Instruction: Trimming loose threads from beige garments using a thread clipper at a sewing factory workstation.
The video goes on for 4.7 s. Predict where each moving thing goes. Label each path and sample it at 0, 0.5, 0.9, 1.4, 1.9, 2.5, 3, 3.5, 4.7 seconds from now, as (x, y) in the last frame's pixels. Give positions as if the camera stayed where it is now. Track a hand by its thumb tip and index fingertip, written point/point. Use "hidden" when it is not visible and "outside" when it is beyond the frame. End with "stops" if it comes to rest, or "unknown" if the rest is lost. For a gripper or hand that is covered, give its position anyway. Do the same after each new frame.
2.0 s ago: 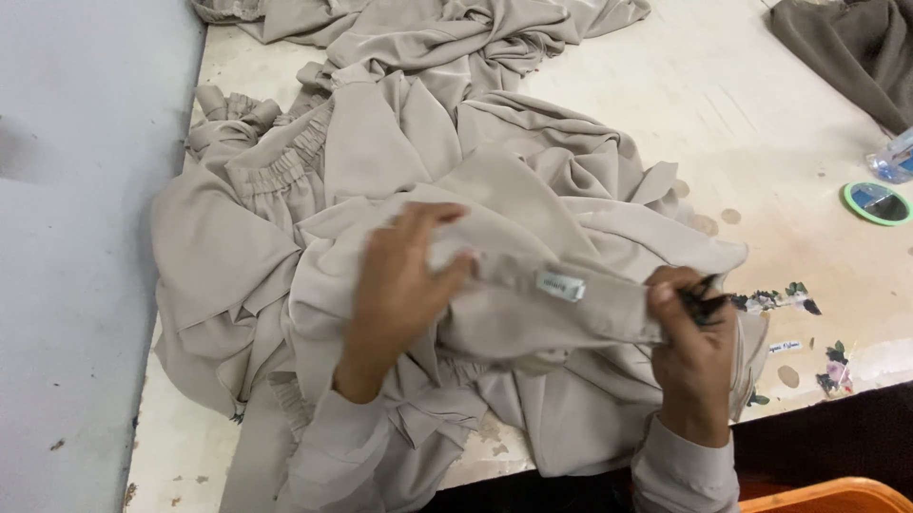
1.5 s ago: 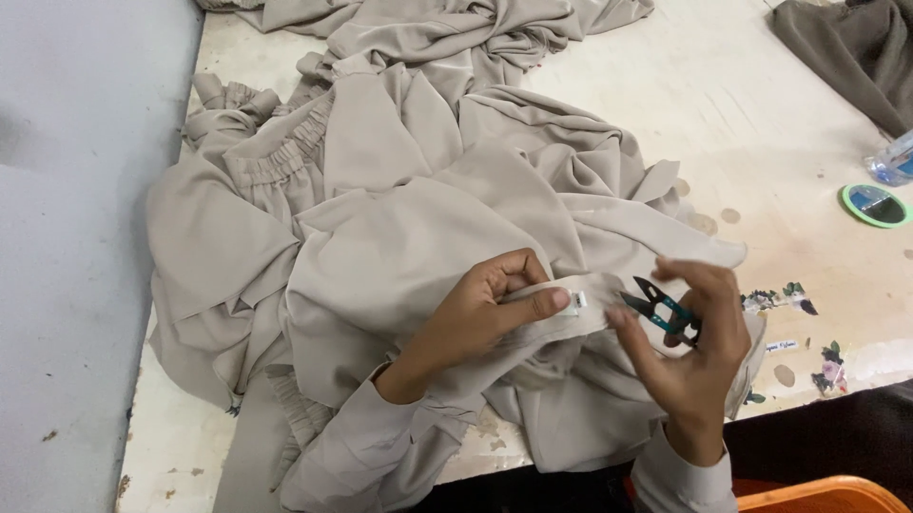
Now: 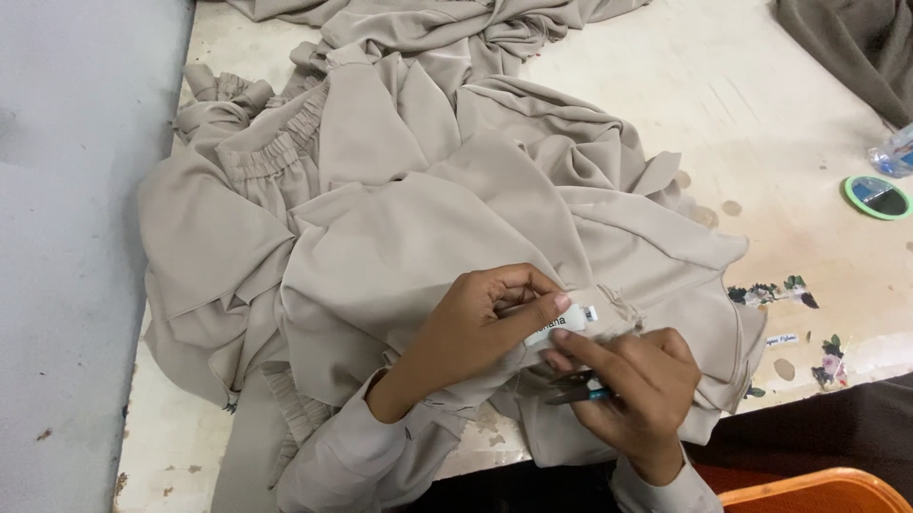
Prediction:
black and teal thread clipper: (582, 388) (550, 456) (550, 353) (540, 350) (553, 396) (568, 411) (565, 345) (543, 348) (538, 437)
beige garment with elastic waistband: (499, 285) (487, 289) (477, 292) (473, 293) (482, 280) (488, 282) (481, 280) (480, 281) (470, 281)
left hand: (566, 300)/(566, 315) (556, 300)/(549, 301) (552, 305)/(547, 311) (552, 308)/(550, 312) (548, 288)/(542, 299) (526, 257)/(525, 264) (517, 249)/(518, 257) (515, 251)/(515, 260) (507, 251)/(507, 261)
right hand: (554, 348)/(561, 333) (528, 419)/(529, 416) (551, 358)/(558, 336) (543, 352)/(547, 336) (552, 384)/(524, 365) (538, 372)/(518, 377) (535, 343)/(550, 325) (524, 340)/(536, 332) (523, 421)/(512, 406)

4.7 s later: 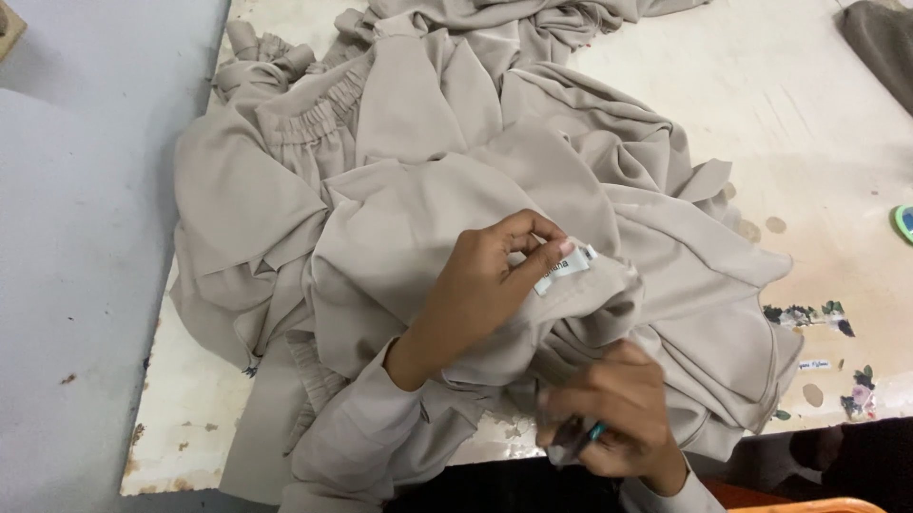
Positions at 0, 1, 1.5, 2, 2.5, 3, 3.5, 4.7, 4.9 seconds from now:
black and teal thread clipper: (579, 439) (557, 354) (623, 366) (669, 353) (815, 315) (759, 300) (639, 312) (722, 270) (675, 292)
beige garment with elastic waistband: (521, 274) (512, 276) (518, 279) (526, 282) (561, 297) (561, 293) (551, 299) (571, 287) (572, 283)
left hand: (566, 247)/(561, 257) (587, 283)/(583, 291) (593, 290)/(591, 297) (601, 308)/(594, 306) (492, 301)/(498, 286) (458, 189)/(472, 198) (563, 290)/(577, 285) (557, 249)/(519, 240) (556, 249)/(519, 234)
right hand: (566, 422)/(552, 405) (571, 353)/(565, 346) (587, 360)/(565, 357) (607, 382)/(653, 310) (753, 274)/(747, 282) (705, 273)/(695, 290) (585, 313)/(594, 243) (672, 238)/(725, 225) (640, 296)/(666, 272)

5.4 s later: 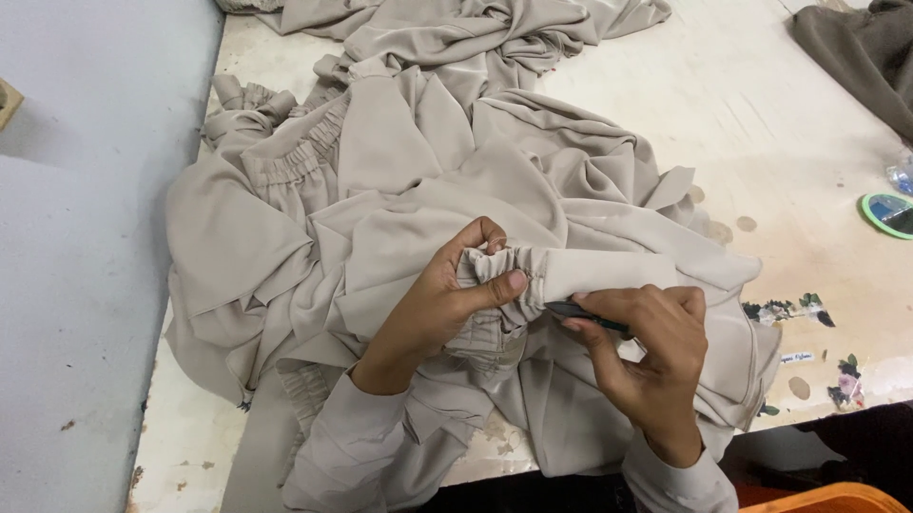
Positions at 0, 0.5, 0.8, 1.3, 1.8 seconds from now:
black and teal thread clipper: (588, 315) (593, 304) (607, 304) (620, 310) (697, 384)
left hand: (526, 275)/(491, 262) (535, 290)/(499, 273) (534, 295)/(497, 277) (540, 307)/(512, 283) (517, 286)/(490, 265)
right hand: (567, 311)/(581, 310) (572, 304)/(590, 296) (589, 300)/(599, 297) (588, 309)/(612, 299) (636, 364)/(628, 373)

